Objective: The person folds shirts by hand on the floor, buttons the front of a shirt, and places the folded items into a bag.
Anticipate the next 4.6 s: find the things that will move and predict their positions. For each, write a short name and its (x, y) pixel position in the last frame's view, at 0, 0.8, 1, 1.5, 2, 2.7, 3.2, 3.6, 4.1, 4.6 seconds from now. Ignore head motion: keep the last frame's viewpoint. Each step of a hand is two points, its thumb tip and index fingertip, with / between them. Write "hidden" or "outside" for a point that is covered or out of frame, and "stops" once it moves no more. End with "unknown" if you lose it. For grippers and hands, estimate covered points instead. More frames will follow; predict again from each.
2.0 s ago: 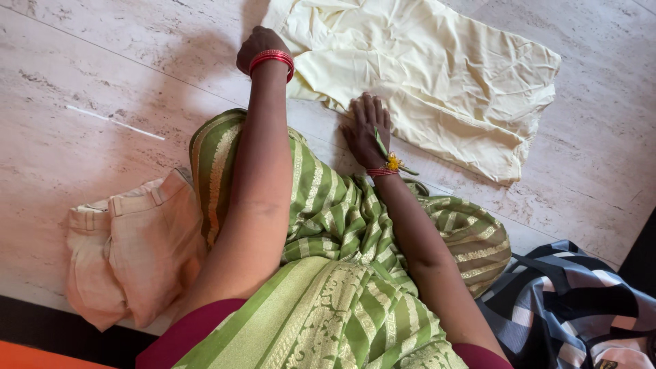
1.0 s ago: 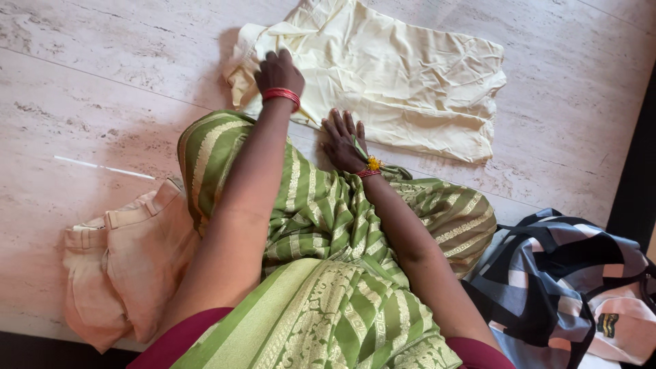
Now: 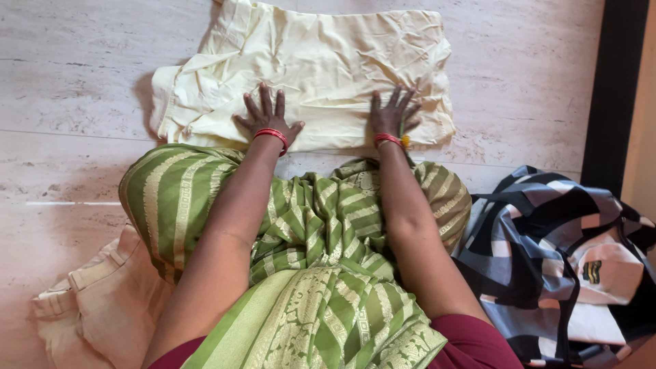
pale yellow button-up shirt: (305, 82) (311, 78) (300, 80) (300, 88) (290, 93) (309, 105) (299, 106) (305, 105) stops
left hand: (303, 125)/(280, 90) (270, 33)/(259, 9) (236, 20)/outside outside outside (225, 61)/(214, 66) (220, 46)/(218, 38) (212, 83)/(225, 70) (211, 77)/(195, 80) (200, 67)/(203, 75)
right hand: (375, 92)/(400, 85) (405, 91)/(433, 87) (402, 87)/(433, 80) (423, 37)/outside (430, 70)/(428, 66) (357, 128)/(359, 117) (320, 136)/(319, 129) (312, 121)/(320, 118) (298, 157)/(281, 137) (315, 138)/(311, 121)

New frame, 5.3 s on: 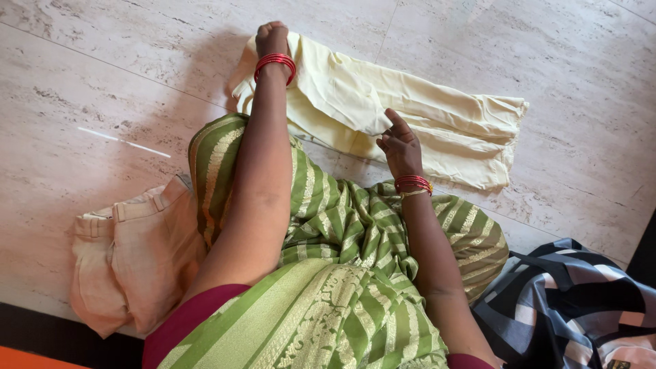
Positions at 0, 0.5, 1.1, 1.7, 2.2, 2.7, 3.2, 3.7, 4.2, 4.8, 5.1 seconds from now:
pale yellow button-up shirt: (377, 108) (383, 113) (385, 112) (388, 123) (388, 119) (383, 111) (377, 114) (375, 113) (373, 110) (364, 105) (364, 105)
left hand: (284, 32)/(282, 30) (289, 44)/(261, 41) (283, 35)/(262, 13) (288, 15)/(297, 2) (327, 38)/(303, 41) (278, 19)/(269, 5) (303, 37)/(303, 44) (290, 64)/(296, 53) (301, 31)/(292, 13) (286, 41)/(251, 7) (355, 78)/(337, 43)
right hand: (382, 140)/(385, 113) (385, 135)/(390, 107) (378, 135)/(382, 108) (355, 150)/(357, 117) (363, 145)/(366, 116) (335, 162)/(332, 131) (346, 137)/(348, 103) (360, 132)/(363, 109) (352, 127)/(365, 101) (496, 150)/(523, 149) (451, 207)/(455, 211)

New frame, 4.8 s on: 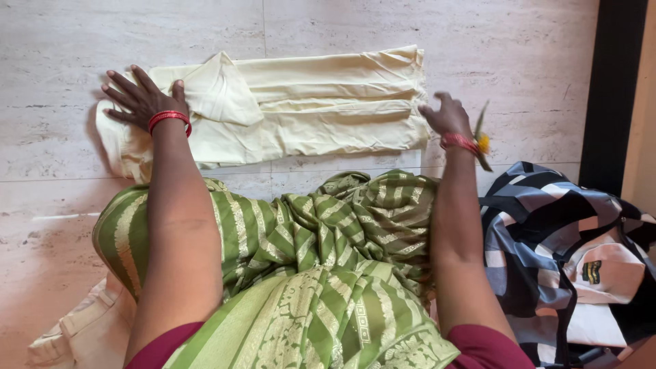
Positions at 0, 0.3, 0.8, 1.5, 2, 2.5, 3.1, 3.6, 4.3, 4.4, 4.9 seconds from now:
pale yellow button-up shirt: (266, 111) (266, 111) (266, 111) (266, 111) (274, 113) (271, 114) (279, 112) (287, 111) (306, 91) (294, 95) (289, 94)
left hand: (185, 81)/(138, 61) (264, 91)/(234, 66) (303, 135)/(277, 108) (293, 140)/(266, 111) (294, 142)/(267, 113) (296, 140)/(269, 112) (297, 136)/(273, 109) (299, 139)/(278, 112) (303, 141)/(293, 130) (306, 145)/(289, 126) (306, 146)/(291, 134)
right hand: (412, 109)/(435, 100) (396, 174)/(403, 177) (384, 178)/(396, 183) (387, 82)/(384, 51) (434, 77)/(440, 73) (301, 132)/(309, 104) (416, 78)/(440, 85) (407, 91)/(415, 86) (337, 61)/(348, 57) (279, 93)/(293, 73) (324, 94)/(343, 76)

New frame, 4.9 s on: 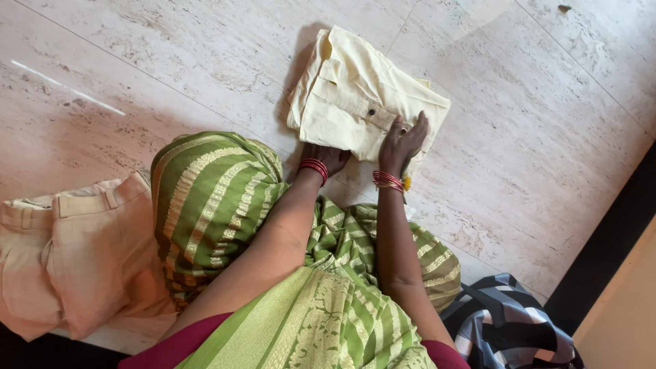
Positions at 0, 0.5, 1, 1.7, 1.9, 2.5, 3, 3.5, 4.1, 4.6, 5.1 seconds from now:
pale yellow button-up shirt: (367, 100) (420, 100) (424, 79) (397, 102) (399, 104) (396, 105) (401, 103) (402, 100) (417, 149) (405, 145) (410, 153)
left hand: (349, 151)/(340, 132) (350, 150)/(340, 119) (349, 146)/(337, 111) (351, 152)/(340, 114) (347, 150)/(339, 112) (348, 159)/(337, 113) (350, 159)/(339, 112) (343, 147)/(339, 110) (354, 151)/(350, 116) (348, 153)/(350, 123) (350, 147)/(340, 114)
right hand: (396, 117)/(419, 111) (427, 97)/(453, 85) (372, 97)/(390, 74) (391, 186)/(376, 179) (401, 160)/(406, 156) (393, 152)/(411, 149) (417, 154)/(417, 152) (362, 143)/(398, 122) (397, 133)/(417, 118) (440, 133)/(477, 141) (453, 156)/(463, 157)

